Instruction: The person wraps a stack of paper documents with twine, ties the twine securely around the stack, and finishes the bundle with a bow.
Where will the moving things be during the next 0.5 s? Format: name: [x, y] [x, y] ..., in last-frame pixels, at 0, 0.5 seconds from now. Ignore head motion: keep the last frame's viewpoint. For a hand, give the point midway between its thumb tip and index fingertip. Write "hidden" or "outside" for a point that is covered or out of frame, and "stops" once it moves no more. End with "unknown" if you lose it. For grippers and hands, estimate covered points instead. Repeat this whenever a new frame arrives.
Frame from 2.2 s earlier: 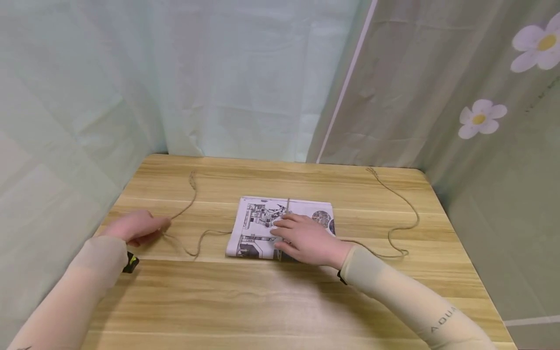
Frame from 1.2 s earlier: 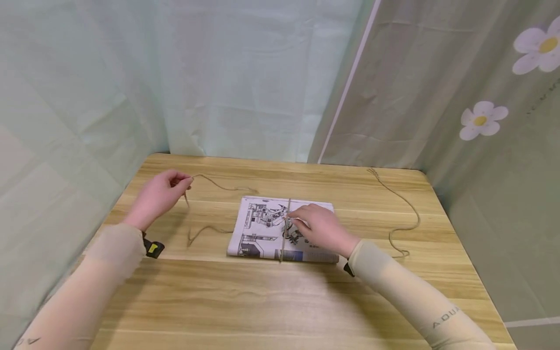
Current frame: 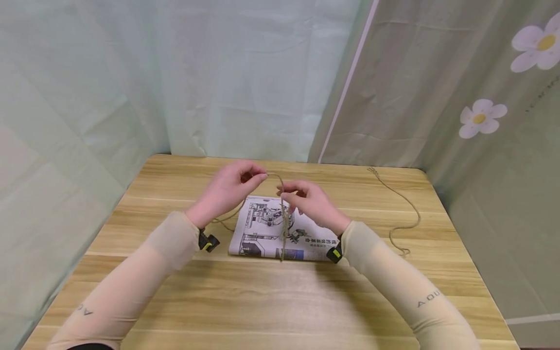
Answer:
left hand: [257, 178] [260, 190]
right hand: [270, 191] [301, 176]

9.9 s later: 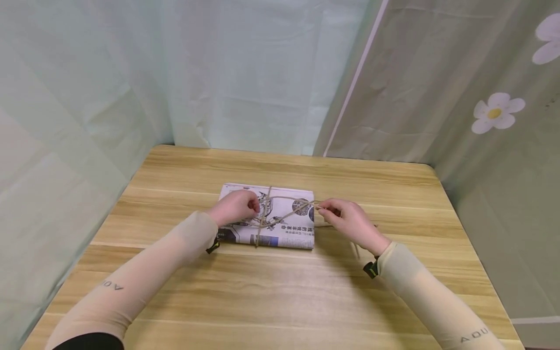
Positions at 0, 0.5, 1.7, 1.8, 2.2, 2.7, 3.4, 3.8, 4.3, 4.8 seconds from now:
left hand: [247, 214] [247, 210] [253, 213] [252, 213] [253, 214] [259, 207] [256, 204] [253, 207] [273, 213] [247, 207]
right hand: [309, 211] [302, 213] [297, 198] [287, 207] [261, 228] [269, 229] [305, 238] [331, 243] [334, 245] [354, 241]

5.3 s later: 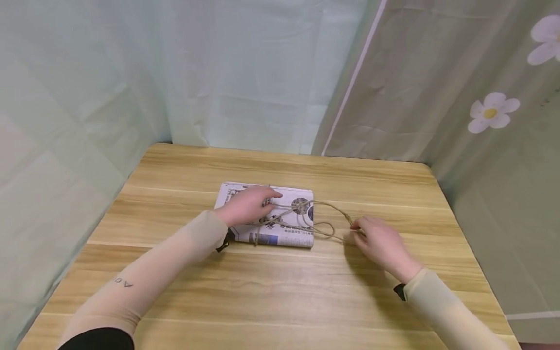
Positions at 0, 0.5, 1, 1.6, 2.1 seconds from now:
left hand: [269, 202] [291, 206] [283, 201] [248, 200] [272, 204]
right hand: [342, 234] [287, 231] [295, 231] [334, 239] [350, 249]

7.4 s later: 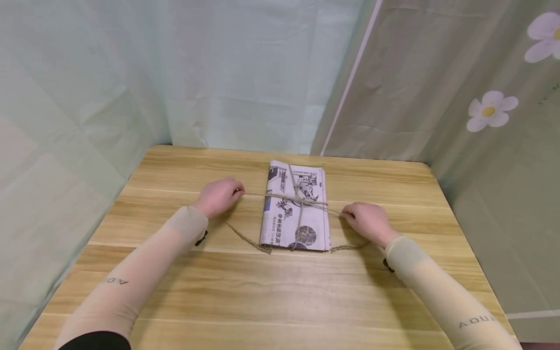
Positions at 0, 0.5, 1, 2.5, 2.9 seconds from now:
left hand: [233, 193] [221, 191] [212, 184] [257, 196] [258, 201]
right hand: [332, 215] [345, 204] [352, 191] [308, 207] [312, 200]

